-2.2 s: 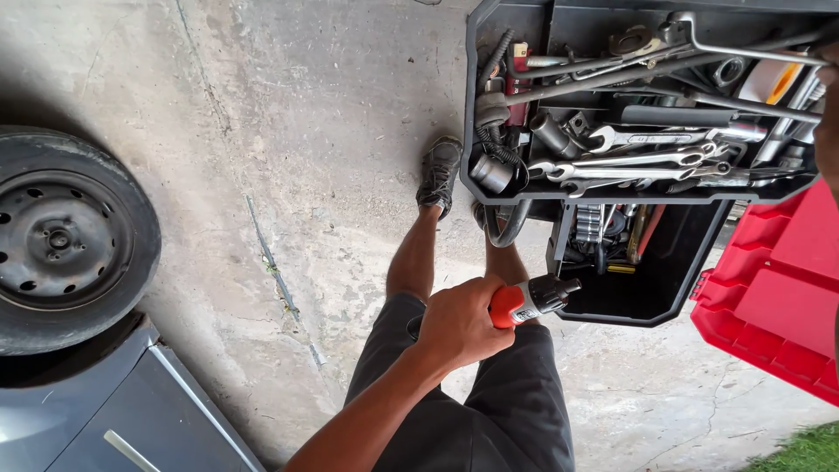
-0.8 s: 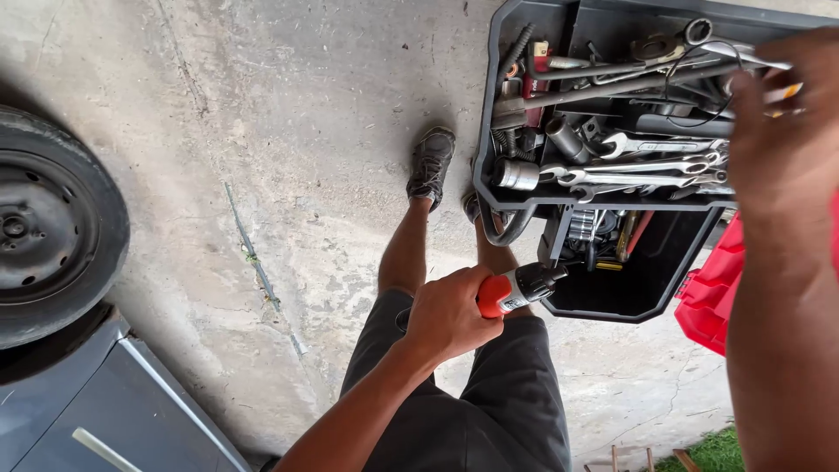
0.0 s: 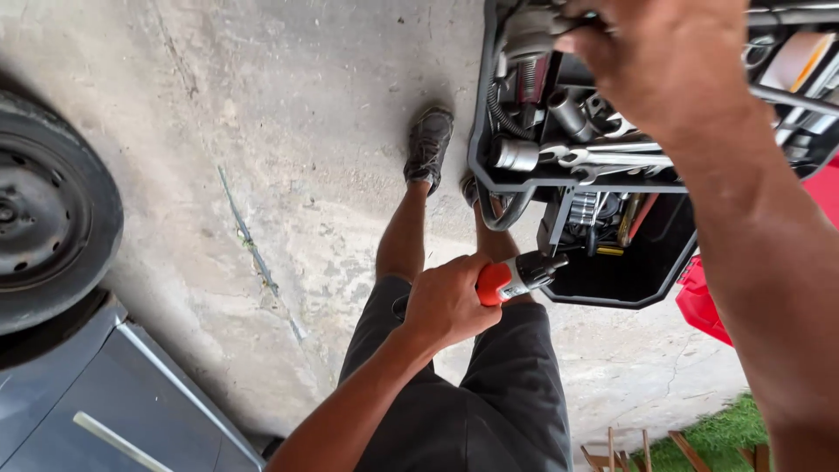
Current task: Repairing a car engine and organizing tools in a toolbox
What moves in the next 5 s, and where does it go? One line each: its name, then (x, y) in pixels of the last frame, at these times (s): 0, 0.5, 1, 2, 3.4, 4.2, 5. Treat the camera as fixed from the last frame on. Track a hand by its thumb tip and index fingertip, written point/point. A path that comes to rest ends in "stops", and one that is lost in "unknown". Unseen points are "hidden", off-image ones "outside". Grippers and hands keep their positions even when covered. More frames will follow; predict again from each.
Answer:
red and black cordless screwdriver: (489, 285) (494, 288) (501, 287) (502, 282) (521, 281) (485, 248) (503, 268)
bunch of combination wrenches: (610, 147) (610, 147) (610, 147) (643, 143) (647, 144) (644, 138) (643, 136)
left hand: (492, 299)/(485, 286) (493, 303)/(487, 289) (501, 302)/(495, 290) (503, 296)/(494, 288) (527, 291)/(527, 270) (486, 257)/(505, 239) (503, 273)/(520, 264)

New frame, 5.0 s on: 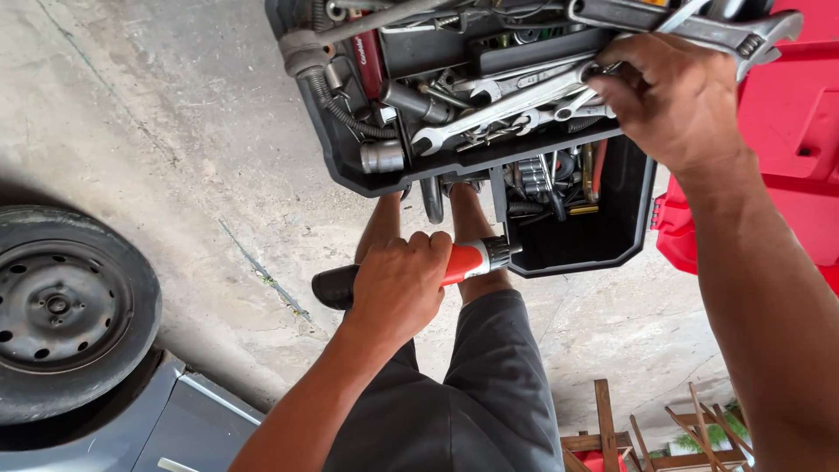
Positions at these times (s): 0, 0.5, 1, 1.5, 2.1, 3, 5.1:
red and black cordless screwdriver: (417, 269) (410, 275) (426, 278) (440, 282) (445, 280) (429, 285) (417, 289)
left hand: (422, 273)/(429, 262) (419, 277)/(426, 268) (437, 285)/(445, 267) (454, 295)/(461, 268) (447, 281)/(462, 274) (432, 285)/(444, 269) (427, 293)/(434, 278)
right hand: (582, 72)/(608, 64) (645, 88)/(661, 84) unknown

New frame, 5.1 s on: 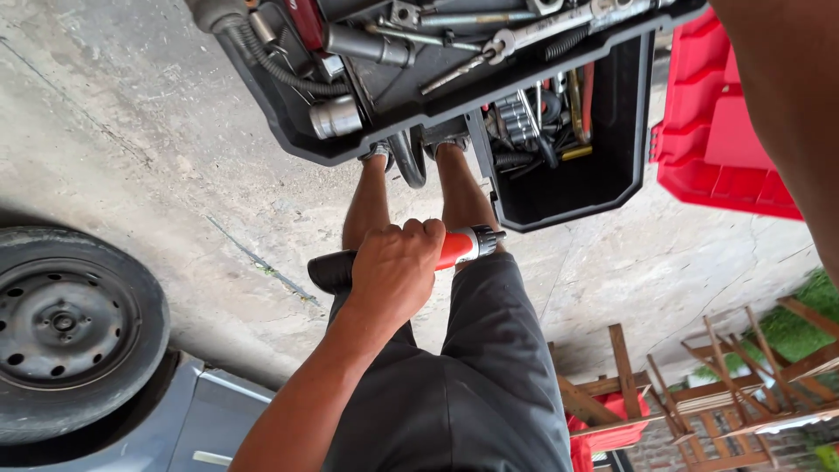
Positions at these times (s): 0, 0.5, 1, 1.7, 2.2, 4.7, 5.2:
red and black cordless screwdriver: (406, 257) (398, 269) (391, 272) (380, 267) (375, 267) (385, 265) (382, 253)
left hand: (417, 259)/(423, 243) (401, 268)/(413, 264) (395, 273)/(407, 256) (387, 268)/(396, 250) (379, 266)/(389, 252) (390, 265)/(396, 255) (388, 260)/(389, 234)

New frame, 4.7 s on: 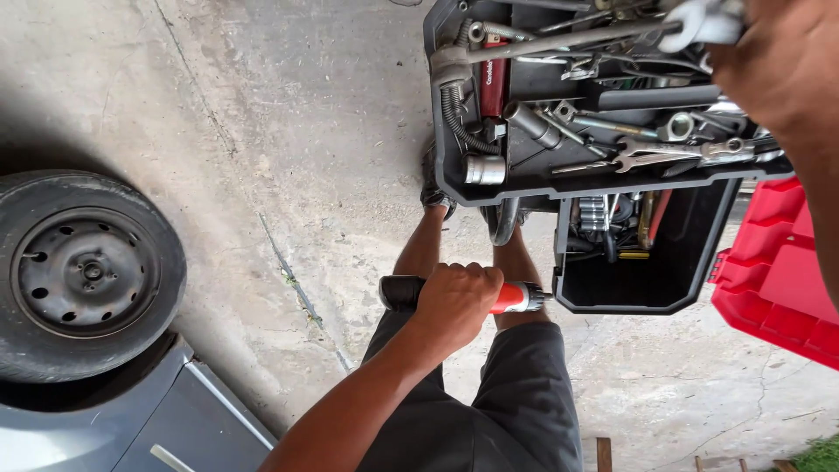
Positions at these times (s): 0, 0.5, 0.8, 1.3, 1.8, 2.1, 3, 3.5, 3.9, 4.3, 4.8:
red and black cordless screwdriver: (465, 295) (481, 281) (468, 259) (489, 268) (503, 278) (501, 284) (468, 306) (459, 307) (426, 313) (469, 314) (501, 317)
bunch of combination wrenches: (714, 26) (705, 11) outside (687, 12) (724, 8) (689, 31) (489, 158) (485, 158) (485, 138) (497, 233) (497, 233)
large chrome socket: (485, 169) (485, 169) (485, 169) (490, 178) (541, 161) stops
left hand: (469, 297)/(480, 289) (482, 289)/(495, 266) (472, 262)/(477, 245) (506, 261)/(496, 249) (505, 264)/(514, 267) (503, 289)/(515, 261) (470, 316)/(486, 287) (463, 319)/(478, 290) (461, 319)/(462, 315) (503, 252)/(500, 268) (508, 326)/(514, 310)

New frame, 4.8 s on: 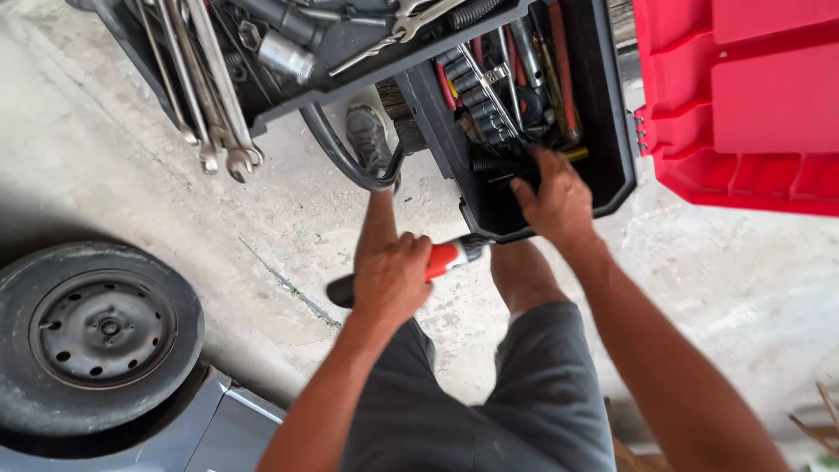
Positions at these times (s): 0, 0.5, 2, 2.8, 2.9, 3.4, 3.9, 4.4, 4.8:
red and black cordless screwdriver: (409, 267) (459, 288) (446, 314) (437, 310) (437, 309) (431, 309) (431, 306) stops
rail of chrome sockets: (478, 94) (478, 94) (579, 150) (603, 144) (557, 140) hidden hidden hidden hidden
red-handled pliers: (562, 72) (562, 72) (562, 72) (562, 72) (562, 72) (562, 72) (534, 101) (506, 124) (506, 124)
left hand: (423, 276)/(421, 256) (470, 293)/(464, 264) (448, 317)/(455, 305) (449, 318)/(449, 301) (448, 319)/(449, 300) (444, 318)/(444, 300) (443, 316)/(444, 296) (448, 311)/(449, 291) (449, 312)/(451, 290)
right hand: (514, 183)/(532, 147) (513, 169)/(531, 136) (658, 166)/(673, 157) (668, 130)/(656, 123) (614, 134)/(604, 124) (501, 170)/(526, 128) (513, 168)/(541, 125) (505, 186)/(510, 143) (534, 146)/(532, 155)

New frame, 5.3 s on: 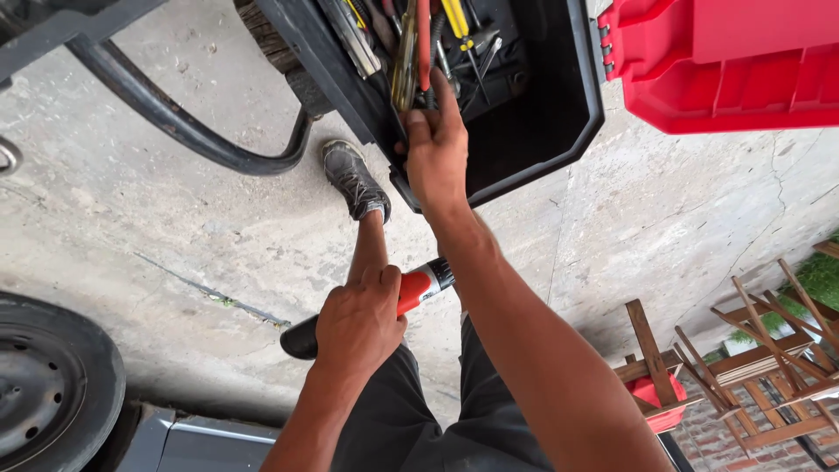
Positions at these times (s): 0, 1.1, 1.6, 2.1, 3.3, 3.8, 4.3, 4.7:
red-handled pliers: (423, 42) (423, 42) (423, 42) hidden (433, 65) outside outside outside
left hand: (389, 310)/(389, 286) (384, 317)/(384, 297) (383, 316)/(384, 294) (381, 316)/(383, 296) (381, 319)/(385, 304) (383, 311)/(390, 297) (392, 304)/(399, 286) (385, 306)/(391, 293)
right hand: (417, 115)/(432, 70) (510, 82)/(509, 81) (544, 90)/(493, 93) unknown

